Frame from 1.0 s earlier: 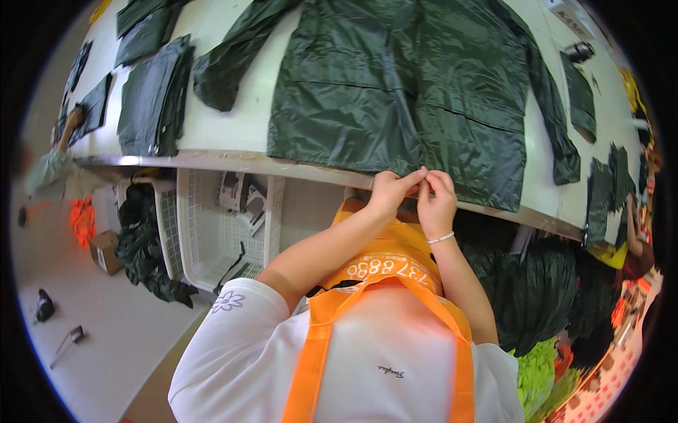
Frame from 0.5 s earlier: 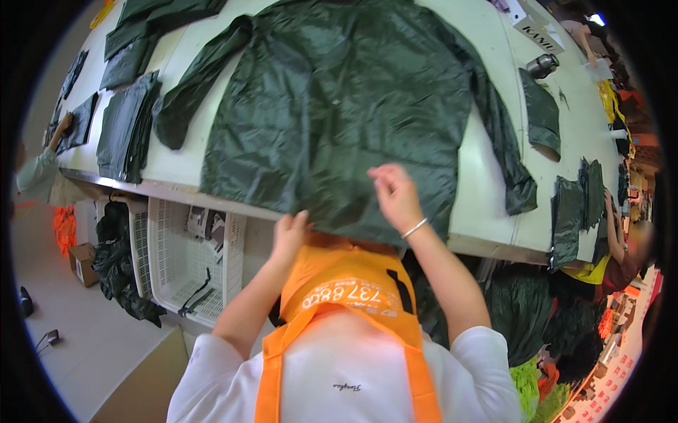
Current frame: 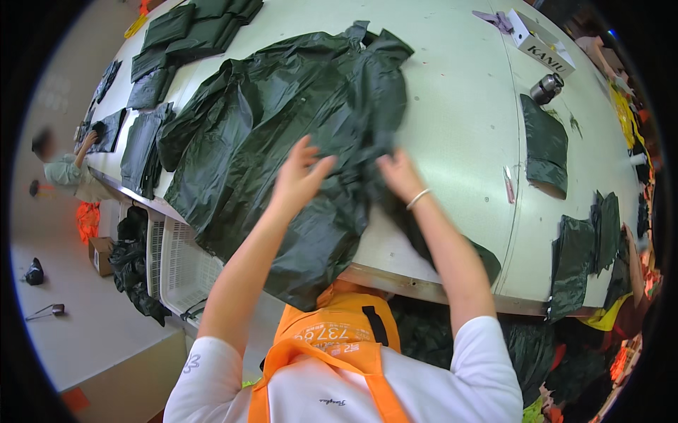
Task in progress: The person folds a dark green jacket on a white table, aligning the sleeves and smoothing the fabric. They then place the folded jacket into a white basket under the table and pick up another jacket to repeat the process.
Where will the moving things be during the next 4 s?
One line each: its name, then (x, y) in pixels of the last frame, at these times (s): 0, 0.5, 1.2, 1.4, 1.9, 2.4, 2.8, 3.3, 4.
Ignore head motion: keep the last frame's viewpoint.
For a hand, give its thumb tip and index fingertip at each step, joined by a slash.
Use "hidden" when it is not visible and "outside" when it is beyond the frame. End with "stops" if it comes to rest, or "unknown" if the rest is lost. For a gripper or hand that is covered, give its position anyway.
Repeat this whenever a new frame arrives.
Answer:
dark green jacket: (291, 153) (336, 212) (492, 360) (458, 293) (332, 181) (332, 181) (338, 182) (338, 182) (348, 167)
left hand: (329, 162)/(305, 139) (212, 409)/(252, 391) (180, 389)/(181, 394) (160, 307)/(160, 298) (207, 205)/(173, 190) (200, 112)/(191, 101) (255, 75)/(246, 64) (198, 164)/(190, 147) (207, 220)/(199, 216)
right hand: (380, 160)/(383, 152) (383, 222)/(376, 218) outside/(512, 411) (570, 307)/(575, 274) (303, 111)/(304, 92) (381, 112)/(385, 90) (384, 102)/(388, 80) (335, 198)/(346, 172) (425, 252)/(442, 262)

